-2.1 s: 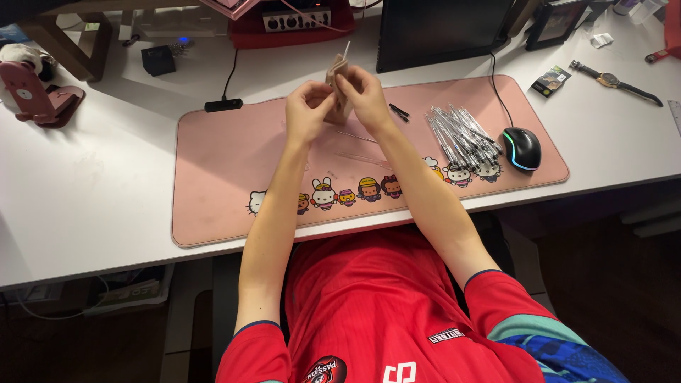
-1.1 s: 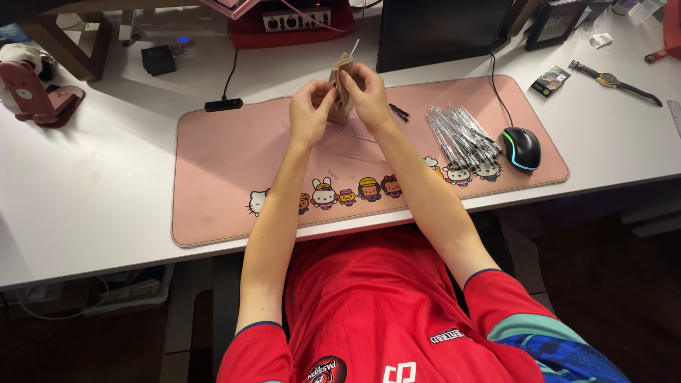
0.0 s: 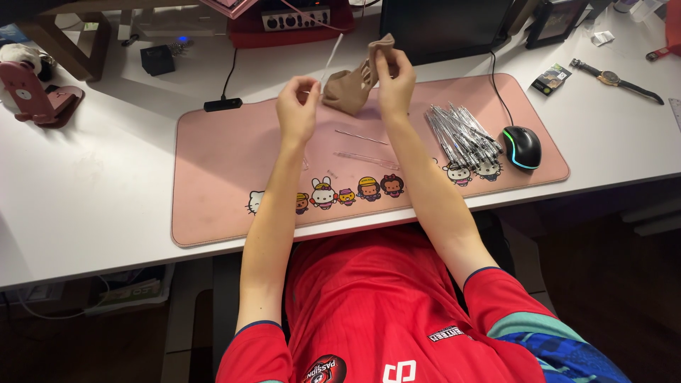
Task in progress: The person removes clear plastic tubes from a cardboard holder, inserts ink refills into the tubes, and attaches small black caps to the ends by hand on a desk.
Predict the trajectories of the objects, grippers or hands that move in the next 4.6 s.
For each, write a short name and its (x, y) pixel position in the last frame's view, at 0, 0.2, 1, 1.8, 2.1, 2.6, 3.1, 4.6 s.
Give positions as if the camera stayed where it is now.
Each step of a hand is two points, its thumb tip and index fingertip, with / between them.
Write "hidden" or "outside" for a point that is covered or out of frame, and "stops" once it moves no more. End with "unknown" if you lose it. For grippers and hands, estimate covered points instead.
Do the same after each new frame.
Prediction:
brown cloth glove: (353, 85) (345, 85) (338, 89) stops
white ink refill: (329, 63) (323, 57) (361, 68) (400, 53) (400, 52) (391, 56) (384, 58) (341, 91)
clear plastic pen barrel: (365, 160) (365, 160) (365, 160) (372, 138) (353, 112) (345, 97) (344, 98) (339, 94)
left hand: (317, 84)/(318, 85) (313, 81)/(315, 84) (347, 96)/(345, 95) (368, 138)/(363, 137) (353, 114)/(352, 116) (344, 102)/(343, 107) (343, 102)/(341, 107) (340, 98)/(341, 94)
right hand: (379, 50)/(376, 54) (359, 61)/(358, 58) (362, 55)/(357, 61) (413, 46)/(424, 33) (416, 44)/(427, 33) (404, 46)/(415, 32) (398, 47)/(408, 32) (362, 79)/(362, 58)

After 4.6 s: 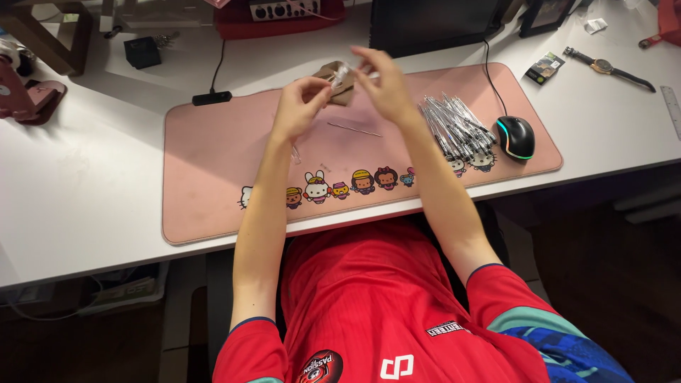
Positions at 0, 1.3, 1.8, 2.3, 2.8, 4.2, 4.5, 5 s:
brown cloth glove: (334, 83) (306, 89) (329, 68) (323, 70) (323, 76) (322, 75) (320, 78) (329, 74)
white ink refill: (332, 83) (350, 146) stops
clear plastic pen barrel: (330, 86) (352, 146) stops
small black pen cap: hidden (267, 60) (309, 69) (309, 68) (315, 71) (314, 69) hidden hidden
left hand: (331, 91)/(332, 86) (268, 63)/(282, 76) (300, 70)/(298, 81) (300, 69)/(295, 79) (319, 75)/(312, 79) (310, 67)/(316, 79) (315, 71)/(321, 89) (321, 77)/(320, 87)
right hand: (353, 71)/(352, 49) (306, 86)/(312, 76) (335, 58)/(332, 61) (332, 57)/(328, 62) (324, 69)/(323, 72) (326, 67)/(322, 68) (320, 74)/(319, 73) (330, 61)/(329, 69)

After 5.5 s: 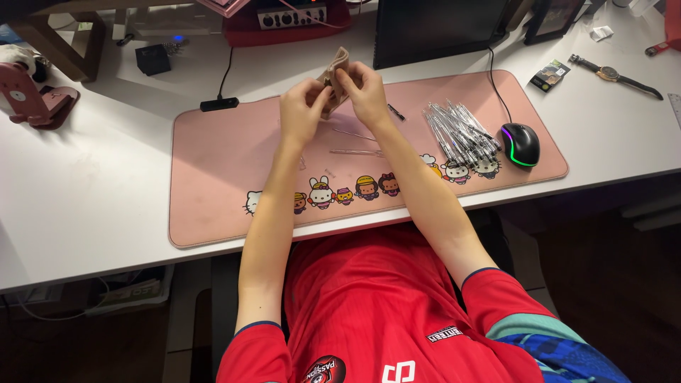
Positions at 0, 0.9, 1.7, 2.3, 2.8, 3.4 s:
brown cloth glove: (335, 83) (333, 84) (331, 95) (326, 93) stops
white ink refill: (355, 152) (355, 152) (355, 152) (355, 152) (355, 152) (364, 139)
clear plastic pen barrel: (358, 152) (358, 152) (358, 152) (358, 152) (358, 152) (366, 139)
small black pen cap: hidden hidden (329, 77) (340, 73) (359, 77) (376, 60)
left hand: (330, 88)/(327, 96) (325, 84)/(325, 106) (323, 82)/(324, 97) (335, 85)/(337, 99) (355, 121)/(357, 123) (364, 140)/(362, 138)
right hand: (337, 70)/(337, 77) (337, 72)/(342, 83) (342, 71)/(332, 75) (348, 67)/(347, 64) (363, 59)/(367, 60) (388, 49)/(387, 47)

